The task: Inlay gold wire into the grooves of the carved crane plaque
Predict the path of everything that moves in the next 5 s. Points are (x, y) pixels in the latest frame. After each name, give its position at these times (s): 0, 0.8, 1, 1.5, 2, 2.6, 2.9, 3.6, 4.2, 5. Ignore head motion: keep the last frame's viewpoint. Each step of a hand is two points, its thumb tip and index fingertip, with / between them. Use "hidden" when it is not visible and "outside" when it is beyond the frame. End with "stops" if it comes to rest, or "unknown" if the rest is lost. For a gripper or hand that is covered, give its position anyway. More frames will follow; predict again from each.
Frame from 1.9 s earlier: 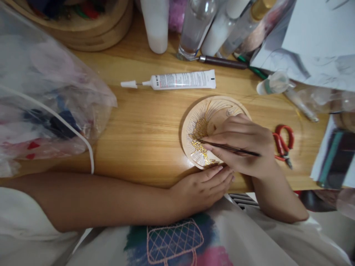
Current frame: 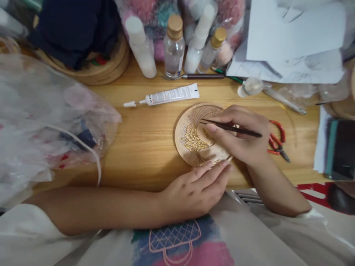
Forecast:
black tweezers: (232, 129) (231, 119) stops
left hand: (217, 192)/(227, 174) (179, 158)/(183, 139) (179, 158)/(183, 139) (178, 158)/(184, 139) (177, 158)/(184, 139) (176, 158)/(184, 143) (176, 158)/(184, 144) (175, 156)/(182, 139) (176, 155)/(182, 139) (176, 157)/(183, 142)
right hand: (206, 126)/(208, 127) (207, 118)/(209, 121) (206, 118)/(207, 121) (205, 119)/(209, 121) stops

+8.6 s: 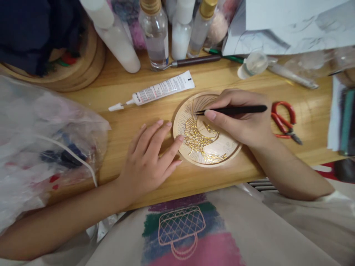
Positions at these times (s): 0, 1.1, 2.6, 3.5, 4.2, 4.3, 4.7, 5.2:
black tweezers: (232, 111) (205, 165) (205, 162) stops
right hand: (204, 115)/(206, 115) (193, 156)/(188, 151) (193, 155)/(186, 148) (193, 155)/(186, 148) stops

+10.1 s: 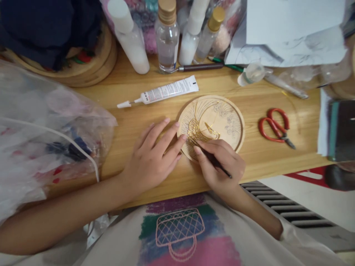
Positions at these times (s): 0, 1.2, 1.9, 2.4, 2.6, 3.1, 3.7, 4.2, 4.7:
black tweezers: (212, 158) (210, 159) (211, 158) (210, 158) (210, 158) (210, 158) (210, 158) (228, 161) (256, 152)
left hand: (177, 153)/(184, 137) (177, 153)/(184, 137) (178, 153)/(184, 137) (178, 152)/(184, 137) (178, 152)/(184, 137) (178, 152)/(185, 136) (178, 152)/(181, 134) (178, 153)/(182, 134) (186, 156)/(184, 131)
right hand: (196, 152)/(194, 146) (196, 154)/(193, 148) (197, 151)/(194, 146) (196, 152)/(193, 146) (197, 152)/(193, 146) (196, 152)/(193, 147) (197, 152)/(194, 146) (209, 151)/(212, 146) (244, 146)/(239, 140)

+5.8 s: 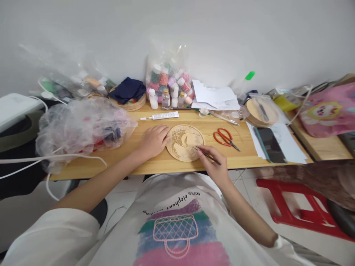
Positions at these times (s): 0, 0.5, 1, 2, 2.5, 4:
black tweezers: (207, 155) (195, 123) (193, 119) stops
right hand: (198, 152)/(196, 149) (185, 122)/(183, 121) (186, 117)/(183, 115) stops

